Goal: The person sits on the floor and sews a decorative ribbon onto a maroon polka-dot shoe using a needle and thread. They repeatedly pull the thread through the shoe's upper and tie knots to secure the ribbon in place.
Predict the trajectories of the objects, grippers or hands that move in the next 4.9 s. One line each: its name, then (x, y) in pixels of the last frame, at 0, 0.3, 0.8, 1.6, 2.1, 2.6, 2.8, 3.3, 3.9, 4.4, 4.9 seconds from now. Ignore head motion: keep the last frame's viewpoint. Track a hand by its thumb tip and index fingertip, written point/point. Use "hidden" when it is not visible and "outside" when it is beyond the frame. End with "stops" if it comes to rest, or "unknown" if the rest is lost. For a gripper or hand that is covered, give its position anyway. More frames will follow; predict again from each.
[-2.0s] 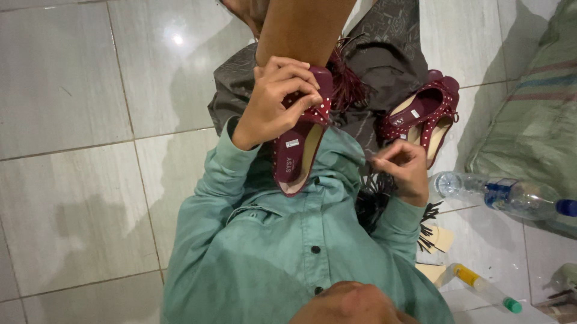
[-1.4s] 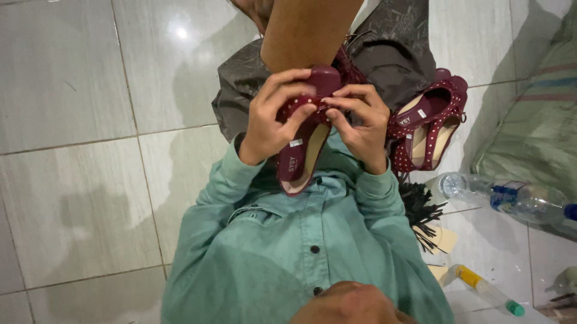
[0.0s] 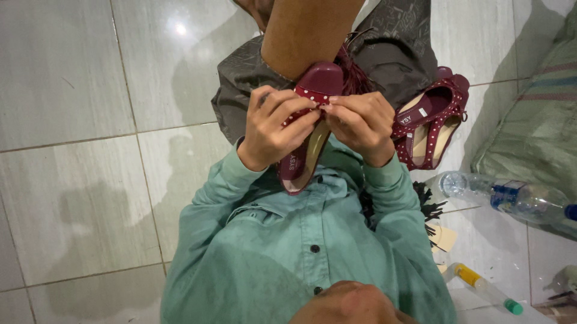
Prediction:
thin maroon ribbon cord: (323, 106) (321, 105) (321, 107) (322, 105) (328, 105) (334, 118) (336, 118) (329, 104) (328, 101) (329, 105) (338, 113)
left hand: (313, 117)/(315, 112) (314, 118)/(315, 113) (315, 115)/(312, 115) (321, 112)/(315, 100) (319, 105)/(316, 97) (324, 107)/(321, 99) (326, 112)/(323, 105) (322, 108)/(320, 96) (324, 111)/(323, 99) (323, 113)/(323, 105) (327, 104)/(329, 95)
right hand: (326, 105)/(330, 105) (326, 103)/(330, 104) (324, 107)/(330, 103) (327, 107)/(330, 101) (328, 109)/(338, 98) (339, 127)/(346, 119) (341, 126)/(349, 117) (331, 104)/(336, 97) (328, 99)/(337, 98) (330, 105)/(333, 96) (342, 113)/(348, 108)

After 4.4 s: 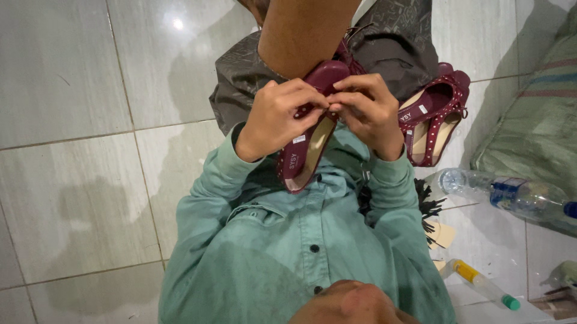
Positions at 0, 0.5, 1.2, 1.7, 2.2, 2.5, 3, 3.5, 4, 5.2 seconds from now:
maroon polka-dot flat shoe: (312, 128) (312, 128) (315, 129) (314, 130) (313, 128) (313, 129) (315, 128) (316, 127) (300, 129) (299, 130)
thin maroon ribbon cord: (329, 104) (338, 112) (339, 134) (343, 136) (353, 120) (359, 111) (334, 106) (337, 110) (313, 109) (314, 109)
left hand: (323, 113)/(324, 105) (327, 103)/(330, 94) (335, 99)/(333, 90) (333, 101)/(330, 91) (322, 114)/(325, 102) (323, 113)/(319, 106) (327, 110)/(327, 99) (328, 113)/(323, 100) (301, 116)/(301, 102) (309, 112)/(302, 105)
right hand: (330, 104)/(333, 95) (342, 113)/(348, 108) (344, 154)/(348, 152) (347, 151)/(351, 147) (383, 128)/(386, 123) (394, 111)/(406, 101) (339, 114)/(343, 104) (339, 108)/(346, 111) (322, 107)/(324, 117) (318, 110)/(321, 110)

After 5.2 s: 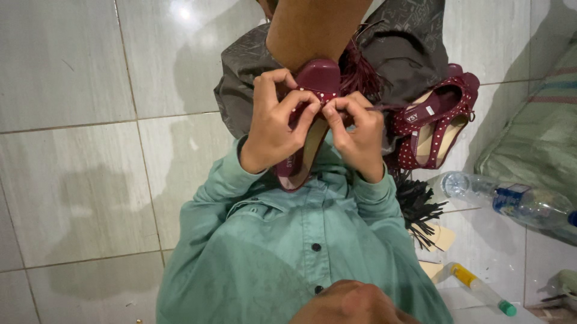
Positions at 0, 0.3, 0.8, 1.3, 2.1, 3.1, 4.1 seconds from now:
thin maroon ribbon cord: (323, 104) (322, 106) (336, 103) (350, 114) (353, 120) (349, 113) (348, 123)
left hand: (317, 108)/(311, 100) (317, 114)/(311, 104) (317, 106)/(312, 98) (316, 99)/(302, 87) (309, 100)/(319, 92) (312, 104)/(323, 95) (309, 107)/(323, 94)
right hand: (326, 106)/(329, 106) (326, 106)/(328, 110) (344, 106)/(348, 99) (389, 103)/(431, 86) (415, 104)/(417, 89) (385, 88)/(391, 76) (336, 123)/(344, 112)

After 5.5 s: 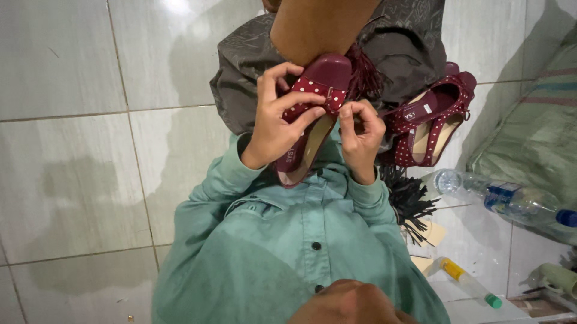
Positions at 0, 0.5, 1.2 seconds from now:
left hand: (322, 114)/(320, 98) (331, 112)/(320, 102) (331, 104)/(319, 101)
right hand: (345, 107)/(342, 113) (347, 106)/(344, 108) (333, 109)/(340, 104)

